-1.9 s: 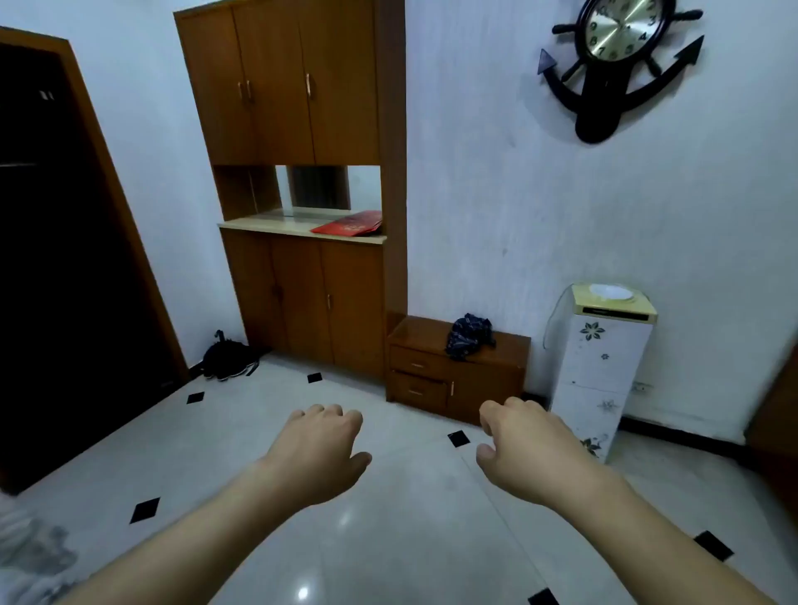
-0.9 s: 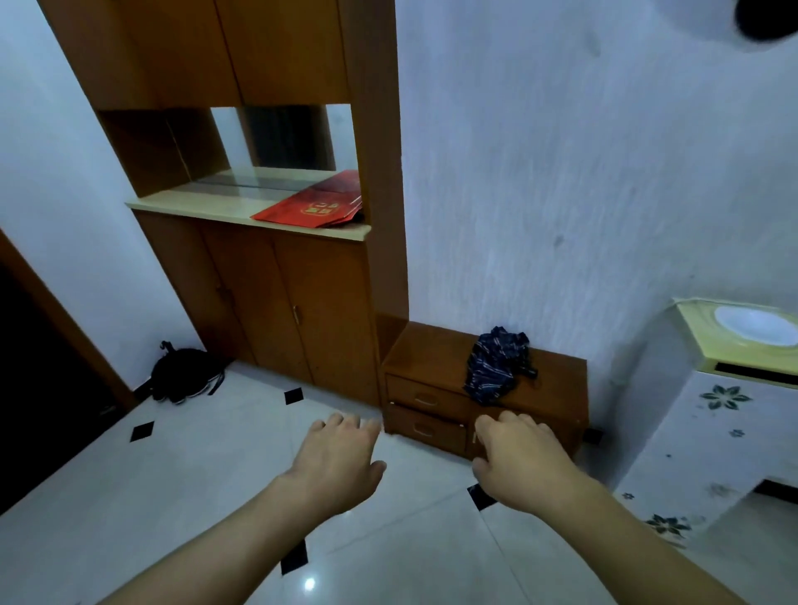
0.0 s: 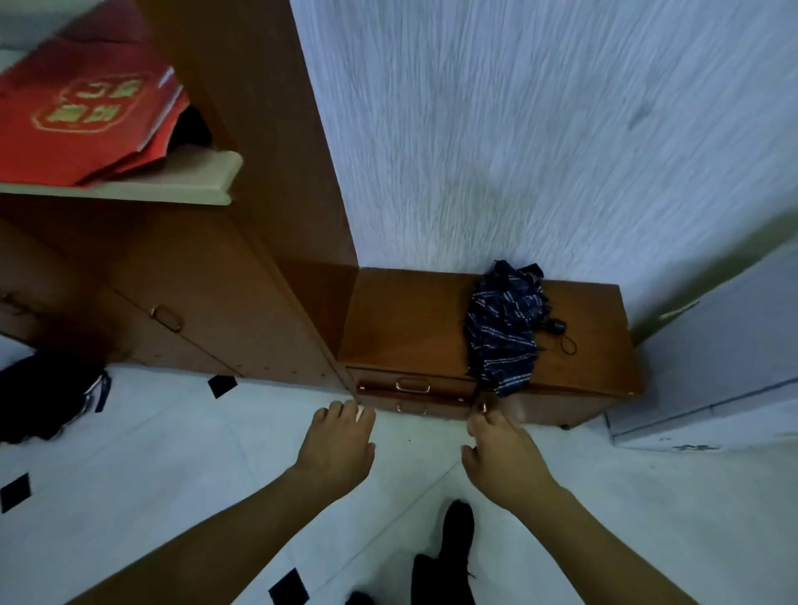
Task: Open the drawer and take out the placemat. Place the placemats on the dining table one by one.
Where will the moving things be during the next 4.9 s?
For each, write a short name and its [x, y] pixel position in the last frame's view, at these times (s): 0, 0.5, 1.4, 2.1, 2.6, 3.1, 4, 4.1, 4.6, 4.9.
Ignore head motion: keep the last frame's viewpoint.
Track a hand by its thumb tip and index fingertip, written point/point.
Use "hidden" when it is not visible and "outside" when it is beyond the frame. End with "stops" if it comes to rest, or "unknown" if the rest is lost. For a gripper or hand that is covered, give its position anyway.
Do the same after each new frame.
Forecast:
lower wooden drawer: [411, 404] [411, 404] [411, 419] [411, 438] [411, 438] [411, 438] [411, 438] [411, 438] hidden hidden
wildflower placemat with BEAUTIFUL print: hidden hidden [407, 406] [409, 423] [409, 420] [403, 413] [337, 429] [292, 444] outside hidden
left hand: [375, 439]/[369, 412] [388, 409]/[385, 390] [381, 444]/[383, 427] [386, 439]/[364, 437] [383, 434]/[366, 434] [373, 421]/[372, 422] [291, 500]/[290, 490] [236, 543]/[236, 536] unknown
right hand: [465, 444]/[471, 428] [433, 411]/[436, 400] [424, 450]/[432, 432] [422, 447]/[437, 446] [426, 447]/[437, 452] [439, 446]/[442, 461] [420, 419]/[425, 433] [383, 428]/[387, 441] outside unknown

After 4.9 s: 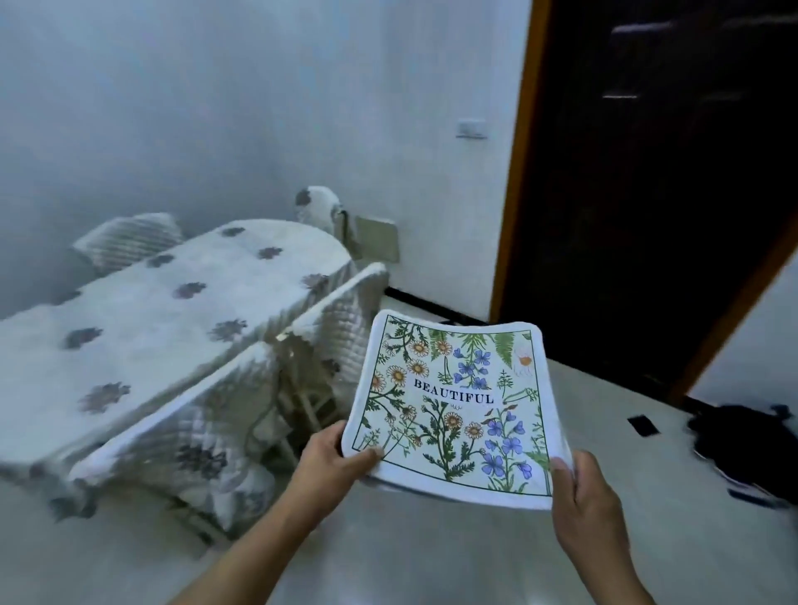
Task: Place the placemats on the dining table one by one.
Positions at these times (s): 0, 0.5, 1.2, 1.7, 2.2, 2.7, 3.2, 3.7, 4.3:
wildflower placemat with BEAUTIFUL print: [454, 404] [118, 423] outside outside outside outside [18, 359] [11, 357] outside
left hand: [381, 456]/[376, 436] [65, 536]/[46, 520] outside outside outside outside outside outside outside
right hand: [558, 463]/[567, 489] [242, 391]/[258, 400] outside outside outside outside outside outside outside

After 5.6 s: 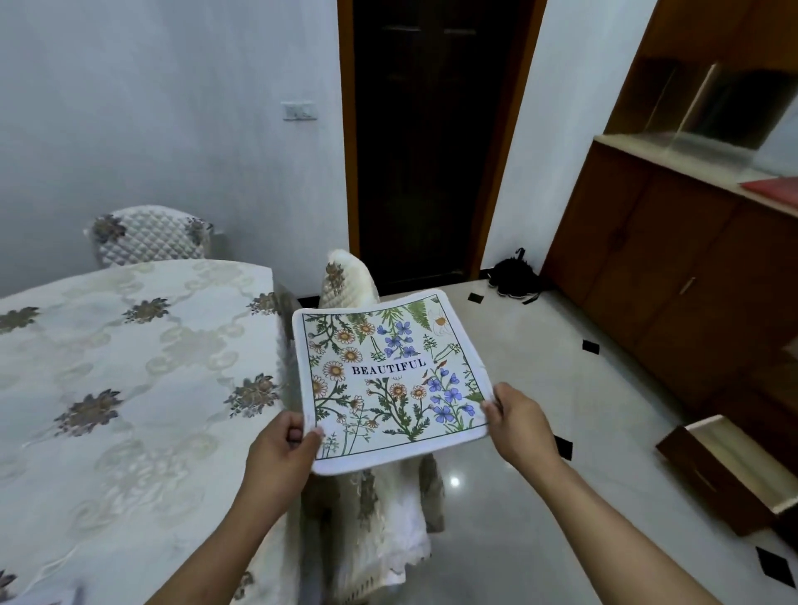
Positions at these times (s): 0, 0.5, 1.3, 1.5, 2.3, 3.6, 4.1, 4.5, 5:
wildflower placemat with BEAUTIFUL print: [390, 377] [385, 298] [272, 277] [243, 286] [222, 319] [224, 337] [224, 324] stops
left hand: [318, 428]/[311, 441] [362, 350]/[357, 359] [281, 310]/[283, 314] [259, 312]/[264, 313] [249, 319]/[229, 328] [172, 340]/[147, 349] [250, 334]/[228, 347] [267, 323]/[257, 330] [375, 442]/[368, 463]
right hand: [487, 401]/[497, 411] [448, 290]/[456, 291] [312, 250]/[318, 248] [278, 257]/[284, 257] [247, 302]/[229, 302] [182, 302]/[163, 305] [253, 291]/[238, 294] [249, 279]/[250, 279] [332, 383]/[313, 388]

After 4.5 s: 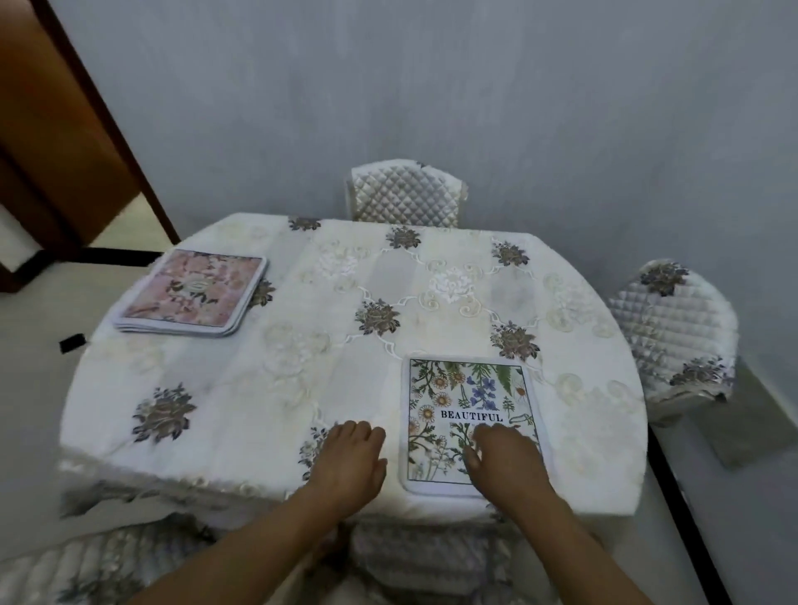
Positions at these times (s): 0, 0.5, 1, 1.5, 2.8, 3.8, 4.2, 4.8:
pink floral placemat: [193, 289] [193, 289] [193, 289] [193, 289] [193, 289] [190, 280] [148, 299] outside
left hand: [380, 473]/[374, 458] outside outside outside [165, 233]/[173, 233] [205, 237]/[204, 236] [178, 240]/[178, 242] outside
right hand: [467, 445]/[478, 449] outside/[19, 498] outside outside [153, 284]/[163, 294] [147, 297]/[142, 297] [61, 329]/[50, 320] outside

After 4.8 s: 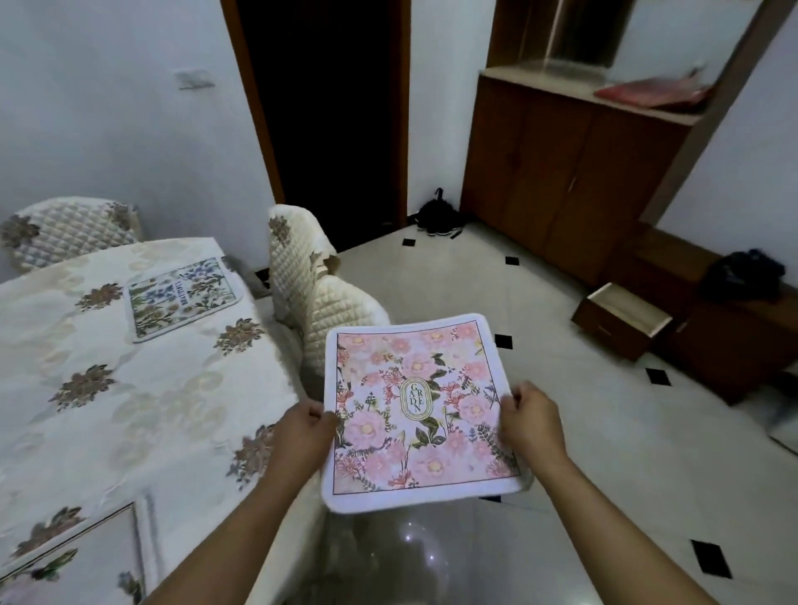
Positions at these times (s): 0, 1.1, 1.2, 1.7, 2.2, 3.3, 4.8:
pink floral placemat: [416, 405] [363, 275] [349, 280] [271, 344] [227, 385] [224, 426] [235, 443]
left hand: [329, 414]/[330, 423] [328, 286]/[333, 290] [327, 291]/[332, 296] [297, 357]/[308, 353] [241, 397]/[251, 393] [247, 376]/[227, 398] [181, 435]/[152, 465]
right hand: [510, 398]/[509, 409] [411, 229]/[415, 230] [390, 226]/[395, 227] [278, 259]/[287, 260] [219, 304]/[226, 306] [247, 371]/[223, 382] [169, 362]/[139, 377]

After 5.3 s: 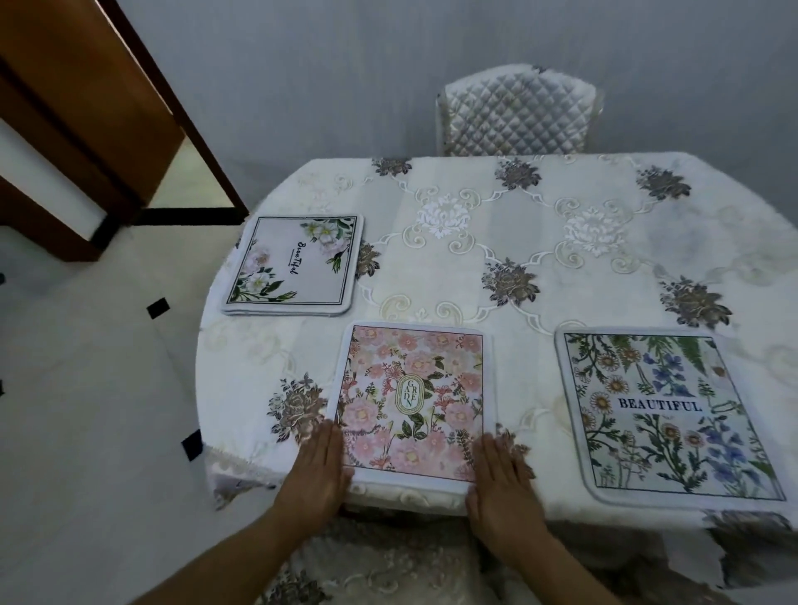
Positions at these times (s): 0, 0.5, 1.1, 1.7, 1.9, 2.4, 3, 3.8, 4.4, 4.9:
white placemat with corner flowers: [295, 262] [295, 262] [295, 262] [295, 262] [295, 262] [295, 262] [295, 262] [292, 260] [282, 235] [307, 145]
left hand: [346, 467]/[331, 441] [232, 486]/[222, 474] outside outside outside [91, 224]/[106, 214] [223, 214]/[230, 204] [290, 215]/[295, 210] [283, 185]/[271, 177] [295, 100]/[283, 96]
right hand: [476, 499]/[484, 461] [350, 457]/[368, 455] outside outside/[13, 347] [33, 310]/[48, 307] [122, 269]/[133, 272] [239, 279]/[250, 286] [251, 288]/[256, 300] [257, 271]/[246, 272] [284, 174]/[274, 179]

